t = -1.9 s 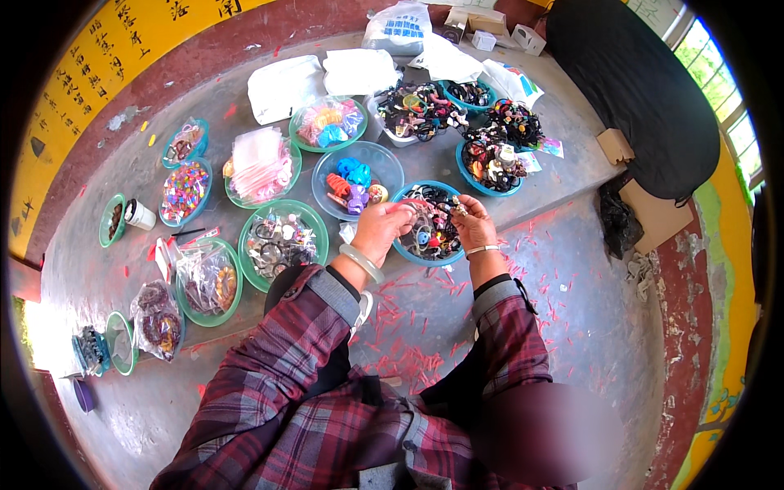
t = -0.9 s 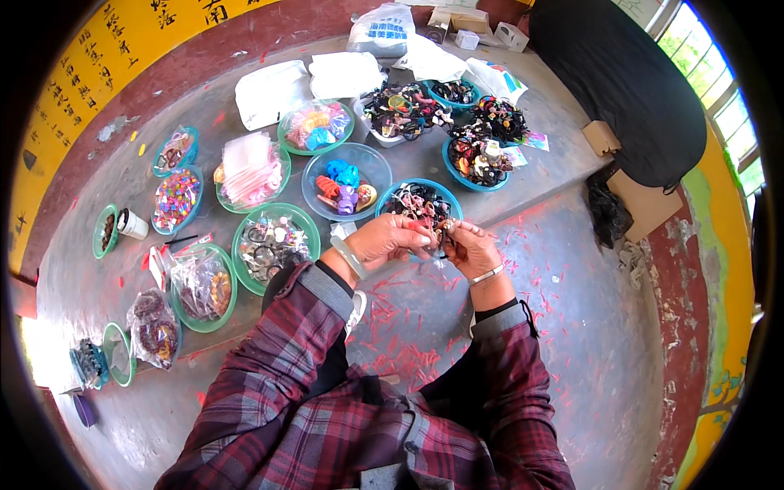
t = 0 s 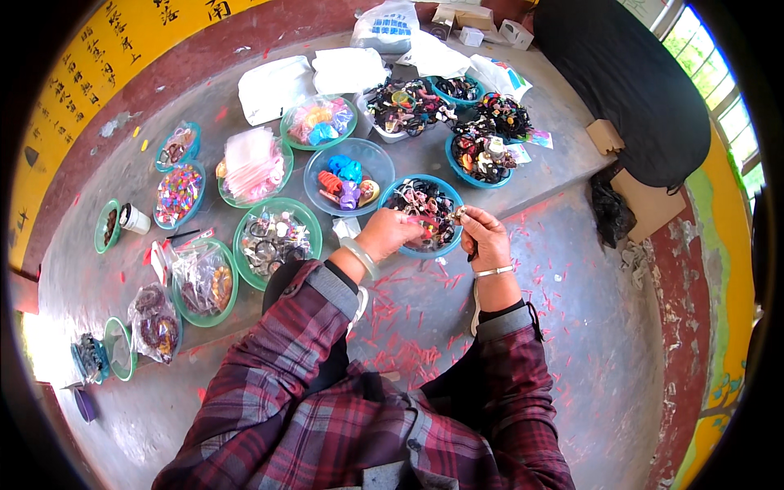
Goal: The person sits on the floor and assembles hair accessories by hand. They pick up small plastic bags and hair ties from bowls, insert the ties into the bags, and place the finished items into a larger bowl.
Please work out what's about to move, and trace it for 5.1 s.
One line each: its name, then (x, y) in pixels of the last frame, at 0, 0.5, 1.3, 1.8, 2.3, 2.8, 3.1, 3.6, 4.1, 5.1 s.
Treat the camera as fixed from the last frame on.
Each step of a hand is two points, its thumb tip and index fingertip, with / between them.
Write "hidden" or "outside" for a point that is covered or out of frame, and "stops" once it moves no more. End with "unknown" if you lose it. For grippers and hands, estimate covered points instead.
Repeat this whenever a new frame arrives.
black hair tie with gold charm: (463, 228) (445, 234) (436, 250) (436, 254) (438, 256) stops
small clear plastic bag with red strip: (430, 225) (427, 227) (427, 235) (428, 237) stops
left hand: (423, 229)/(421, 236) (423, 231)/(421, 239) (426, 234)/(418, 240) (427, 234)/(423, 239) (429, 235)/(432, 233) (429, 235)/(427, 241) (429, 241)/(426, 252) (431, 238)/(433, 246) stops
right hand: (464, 217)/(461, 209) (444, 227)/(444, 220) (438, 235)/(439, 231) (433, 238)/(436, 234) (436, 237)/(438, 233) (440, 242)/(438, 236) (442, 242)/(438, 235) (445, 240)/(443, 226) (442, 240)/(440, 225) (446, 245)/(435, 223)

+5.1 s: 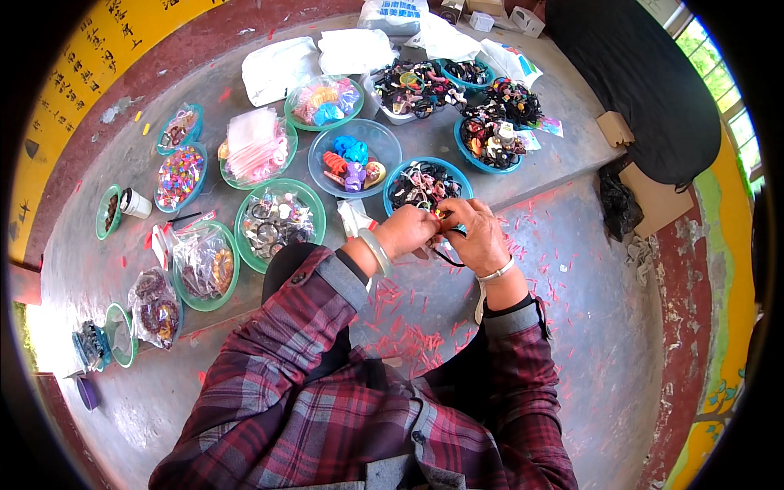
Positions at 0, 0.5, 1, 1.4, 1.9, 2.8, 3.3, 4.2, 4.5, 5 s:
black hair tie with gold charm: (446, 247) (440, 243) (438, 241) (444, 248) (443, 247) (441, 240) (449, 240) (436, 232) (438, 235) (441, 237)
left hand: (437, 223)/(441, 232) (436, 217)/(447, 225) (435, 212)/(445, 218) (436, 218)/(443, 226) (439, 217)/(446, 226) (441, 216)/(449, 216) (435, 217)/(443, 219) (436, 210)/(433, 211) stops
right hand: (454, 230)/(445, 208) (447, 231)/(438, 200) (450, 237)/(431, 202) (452, 243)/(435, 201) (455, 241)/(438, 200) (441, 223)/(453, 223) (455, 223)/(453, 222) (439, 223)/(445, 220) stops

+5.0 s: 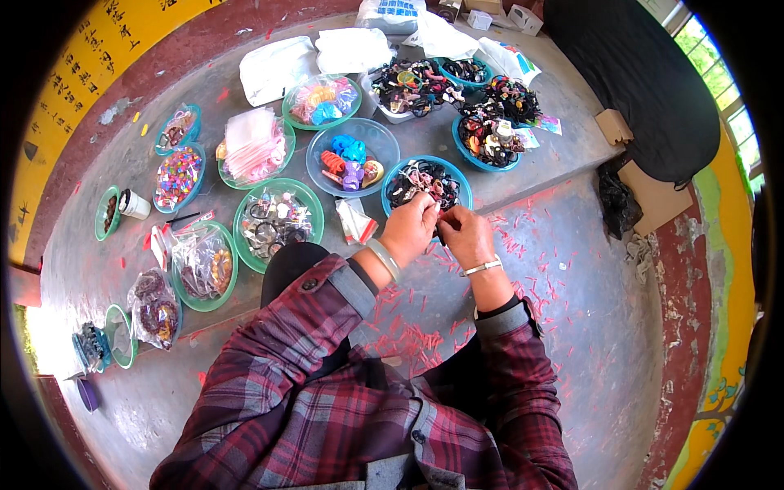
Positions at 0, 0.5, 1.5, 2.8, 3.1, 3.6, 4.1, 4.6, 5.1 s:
black hair tie with gold charm: (439, 235) (450, 223) (438, 228) (434, 243) (434, 241) (434, 242) (433, 238) (437, 238) (441, 231)
left hand: (437, 206)/(432, 208) (439, 208)/(444, 213) (434, 206)/(444, 217) (441, 214)/(450, 222) (437, 211)/(445, 219) (438, 210)/(445, 219) (436, 208)/(438, 217) (442, 210)/(448, 218) (444, 213)/(451, 213)
right hand: (441, 221)/(446, 221) (460, 214)/(459, 210) (448, 220)/(451, 212) (446, 232)/(447, 219) (450, 223)/(449, 212) (449, 225)/(447, 218) (445, 222)/(445, 213) (448, 220)/(447, 212) (450, 222)/(449, 221)

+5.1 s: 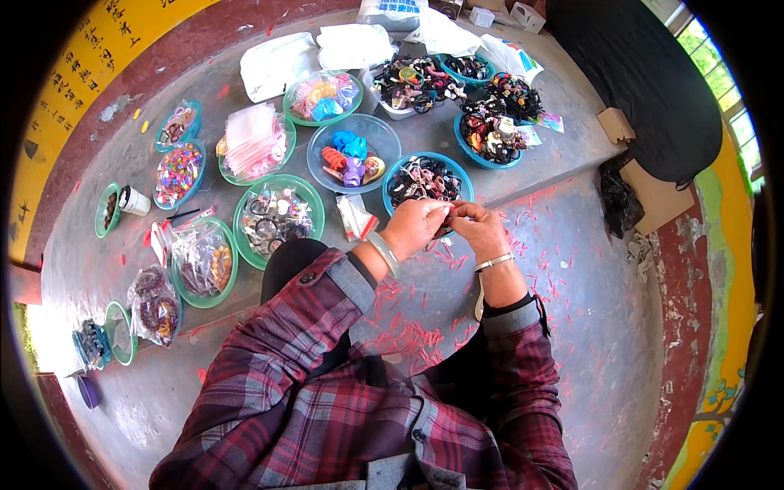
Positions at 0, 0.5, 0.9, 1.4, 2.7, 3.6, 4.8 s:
right hand: (452, 219)/(450, 217) (452, 211)/(464, 202) (454, 210)/(465, 200) (456, 211)/(459, 204) (434, 234)/(433, 218) (448, 228)/(448, 220) (457, 212)/(468, 196)

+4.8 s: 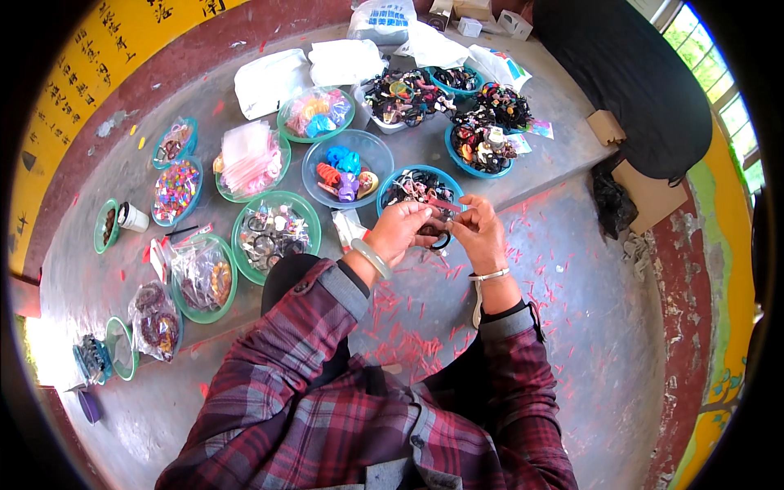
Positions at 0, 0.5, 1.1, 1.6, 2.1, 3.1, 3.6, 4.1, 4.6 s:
small clear plastic bag with red strip: (443, 217) (449, 222) (455, 218) (453, 219) (450, 218) (449, 224) (449, 224) (444, 226) (441, 233)
left hand: (429, 210)/(439, 213) (441, 221)/(447, 218) (440, 215)/(449, 215) (438, 212)/(448, 213) (437, 209)/(447, 209) (440, 213)/(451, 217) (438, 214)/(449, 218) (442, 225)/(448, 219) (443, 231)/(446, 230)
right hand: (448, 223)/(459, 206) (455, 223)/(455, 222) (463, 222)/(463, 218) (464, 219)/(462, 218) (466, 218)/(463, 219) (472, 214)/(468, 218) (473, 214)/(471, 213) (454, 227)/(457, 219) (448, 231)/(452, 230)

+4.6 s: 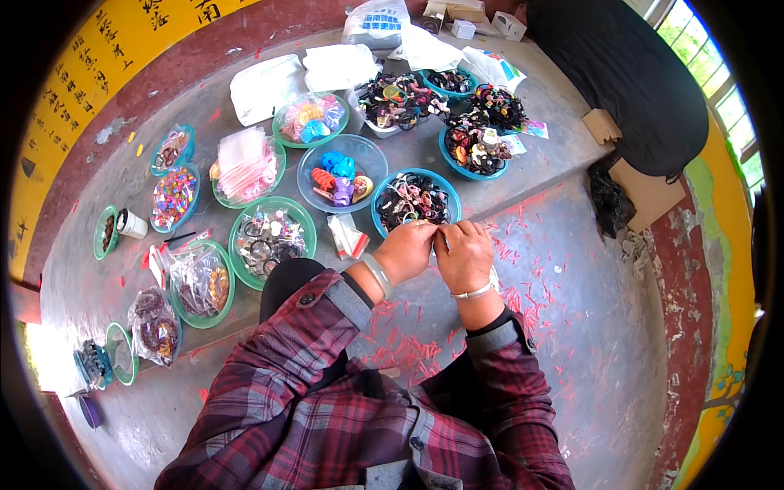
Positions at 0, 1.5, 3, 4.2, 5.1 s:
right hand: (442, 234)/(446, 233) (446, 240)/(446, 240) (465, 229)/(463, 227) (587, 341)/(587, 338) (591, 296)/(585, 297)

